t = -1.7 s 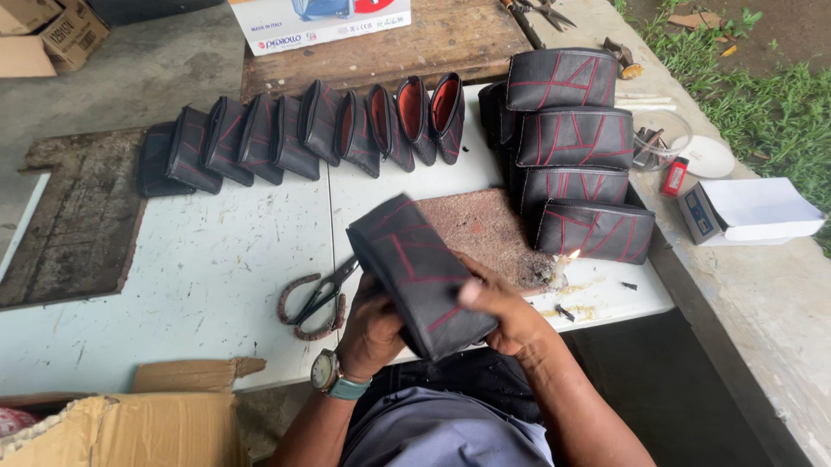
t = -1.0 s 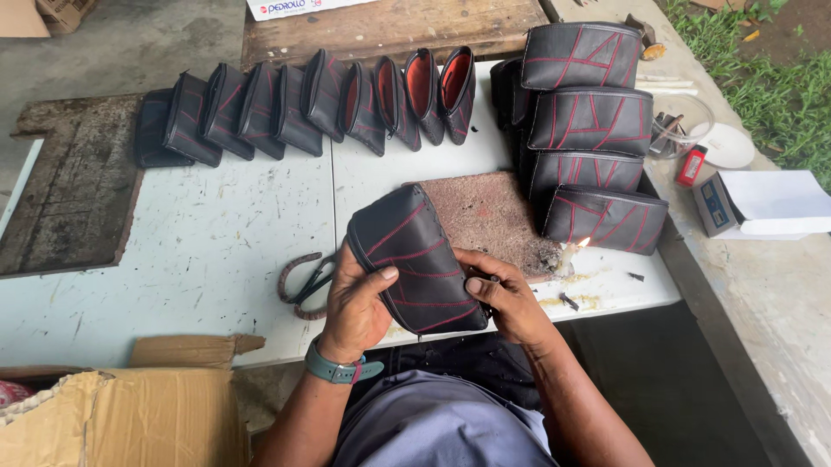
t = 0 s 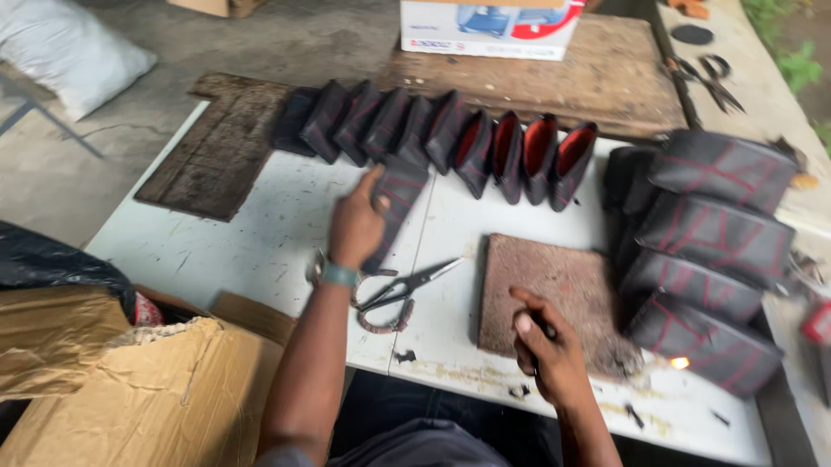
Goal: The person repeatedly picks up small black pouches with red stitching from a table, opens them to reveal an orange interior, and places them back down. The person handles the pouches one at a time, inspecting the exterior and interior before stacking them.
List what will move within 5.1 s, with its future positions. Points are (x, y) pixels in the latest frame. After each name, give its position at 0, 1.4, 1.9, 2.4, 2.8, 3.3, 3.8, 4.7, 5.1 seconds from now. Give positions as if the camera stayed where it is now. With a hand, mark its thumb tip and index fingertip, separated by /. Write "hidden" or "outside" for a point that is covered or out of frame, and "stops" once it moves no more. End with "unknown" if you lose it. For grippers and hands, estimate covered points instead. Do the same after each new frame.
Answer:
black pouch with red stitching: (396, 208) (385, 174) stops
black pouch with red stitching: (721, 171) (745, 132) (557, 337) (596, 415) (604, 461) outside (658, 464) (688, 446) (691, 443)
left hand: (387, 202)/(381, 170) (704, 113)/(680, 105) (553, 322)/(533, 306) (609, 416)/(612, 412) (614, 462)/(618, 459) (590, 451)/(592, 432) (673, 416)/(673, 403) (672, 377)/(671, 368) (670, 375)/(668, 362)
right hand: (521, 321)/(515, 294) (576, 364)/(580, 352) (571, 356)/(578, 346) (608, 443)/(611, 445) outside outside (706, 447)/outside (719, 403)/(758, 429) (717, 390)/(759, 416)

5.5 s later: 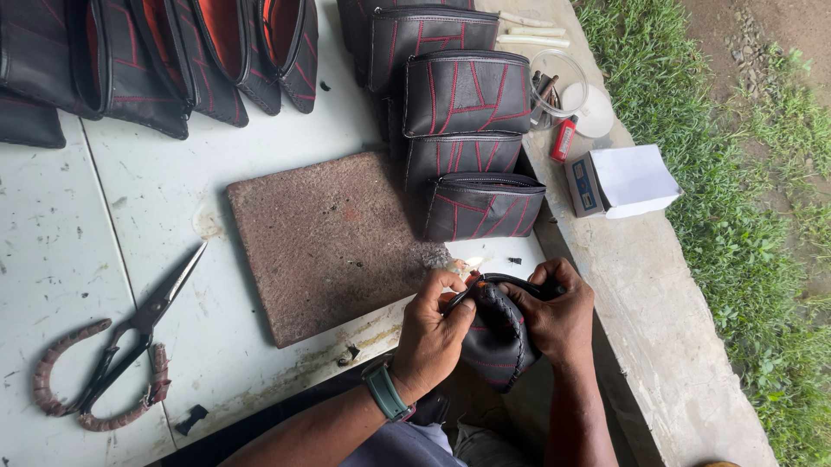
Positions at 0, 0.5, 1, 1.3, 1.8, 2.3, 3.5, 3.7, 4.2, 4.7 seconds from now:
black pouch with red stitching: (497, 335) (500, 334) (497, 328) (503, 333) (499, 320) (488, 341) (449, 445) (459, 427) (512, 388) (507, 408)
left hand: (471, 302)/(465, 292) (474, 306)/(466, 293) (476, 310)/(470, 301) (483, 312)/(477, 307) (474, 295)/(467, 284) (473, 358)/(477, 354) outside/(430, 433) (450, 421)/(442, 346) (495, 395)/(488, 360) (500, 374)/(476, 361)
right hand: (502, 283)/(534, 289) (506, 284)/(537, 287) (509, 291)/(545, 295) (514, 299)/(548, 307) (504, 281)/(538, 280) (511, 338)/(530, 332) (471, 419)/(460, 394) outside/(497, 377) (517, 388)/(519, 374) (518, 350)/(525, 332)

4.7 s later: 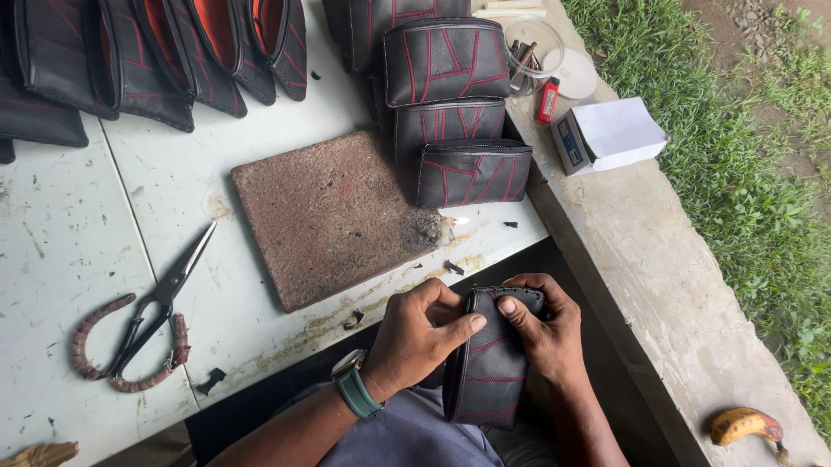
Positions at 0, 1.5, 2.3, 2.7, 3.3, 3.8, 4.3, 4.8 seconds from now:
black pouch with red stitching: (491, 355) (495, 358) (533, 305) (531, 296) (493, 296) (486, 281) (483, 270) (470, 317)
left hand: (479, 321)/(458, 313) (478, 329)/(470, 318) (462, 244)/(469, 254) (462, 243)/(468, 251) (468, 272)/(451, 269) (460, 262)/(447, 259) (453, 255)/(441, 253) (437, 332)/(441, 315)
right hand: (498, 299)/(508, 285) (506, 326)/(523, 298) (491, 229)/(490, 229) (491, 225)/(491, 226) (490, 268)/(498, 252) (485, 249)/(484, 236) (479, 239)/(481, 228) (481, 336)/(480, 336)

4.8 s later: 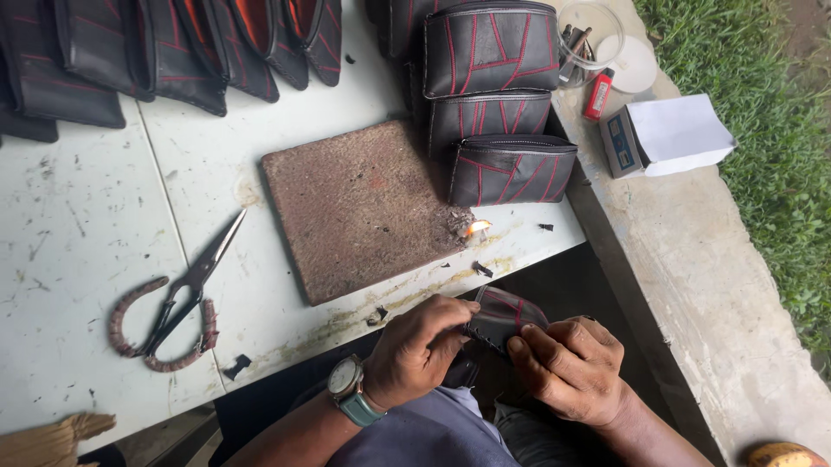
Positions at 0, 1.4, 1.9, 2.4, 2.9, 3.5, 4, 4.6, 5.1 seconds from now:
black pouch with red stitching: (504, 324) (440, 369) (453, 356) (452, 352) (459, 378) (479, 383) (489, 386) (439, 375) (394, 320)
left hand: (466, 336)/(473, 320) (364, 339)/(406, 302) (402, 310)/(423, 288) (398, 351)/(426, 292) (415, 365)/(422, 326) (448, 396)/(466, 346) (483, 413)/(515, 342) (429, 379)/(425, 304) (360, 351)/(387, 373)
right hand: (513, 345)/(513, 346) (500, 391)/(486, 333) (506, 376)/(491, 329) (498, 371)/(507, 321) (514, 396)/(513, 345) (520, 388)/(519, 345) (513, 388)/(509, 342) (503, 435)/(511, 328) (489, 331)/(469, 324)

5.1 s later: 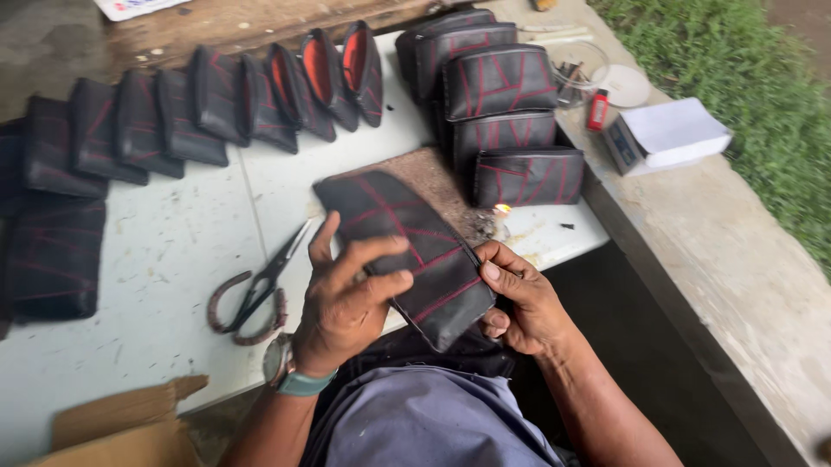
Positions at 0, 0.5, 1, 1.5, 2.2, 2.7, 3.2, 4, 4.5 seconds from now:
black pouch with red stitching: (409, 257) (407, 200) (418, 241) (420, 244) (497, 304) (533, 257) (535, 230) (538, 224) (543, 230)
left hand: (384, 281)/(401, 282) (375, 300)/(359, 248) (387, 296)/(352, 240) (400, 303)/(365, 240) (446, 333)/(460, 272) (494, 247)/(489, 251) (493, 225)/(493, 236) (496, 226)/(495, 239) (503, 232)/(492, 211)
right hand: (489, 267)/(476, 269) (452, 250)/(447, 248) (460, 275)/(449, 269) (459, 277)/(444, 267) (557, 326)/(565, 237) (562, 264)/(586, 213) (561, 228)/(570, 182) (565, 221)/(571, 176) (574, 234)/(590, 183)

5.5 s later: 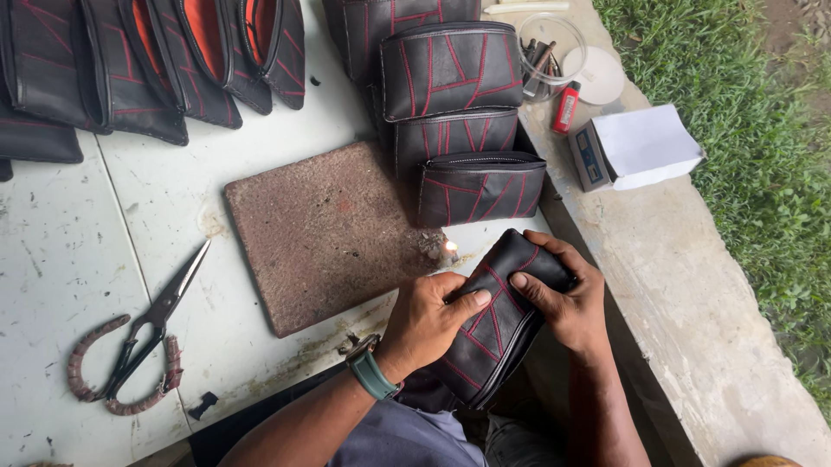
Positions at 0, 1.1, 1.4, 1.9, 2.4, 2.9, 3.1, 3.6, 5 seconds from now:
black pouch with red stitching: (500, 318) (485, 303) (493, 326) (503, 382) (489, 410) (466, 419) (458, 415) (214, 356) outside
black pouch with red stitching: (409, 16) (409, 16) (409, 16) (409, 16) (409, 16) (409, 16) (409, 16) (409, 16) outside
left hand: (488, 293)/(467, 309) (474, 275)/(460, 298) (477, 302)/(468, 318) (483, 357)/(486, 358) (463, 402)/(464, 383) (439, 406)/(442, 391) (441, 414)/(441, 360) (129, 388)/(123, 336) (384, 9)/outside
right hand: (514, 281)/(530, 241) (493, 260)/(505, 223) (510, 293)/(524, 250) (521, 360)/(539, 303) (509, 400)/(560, 339) (485, 394)/(524, 347) (478, 401)/(512, 346) (273, 394)/(276, 353) (397, 321)/(396, 301)

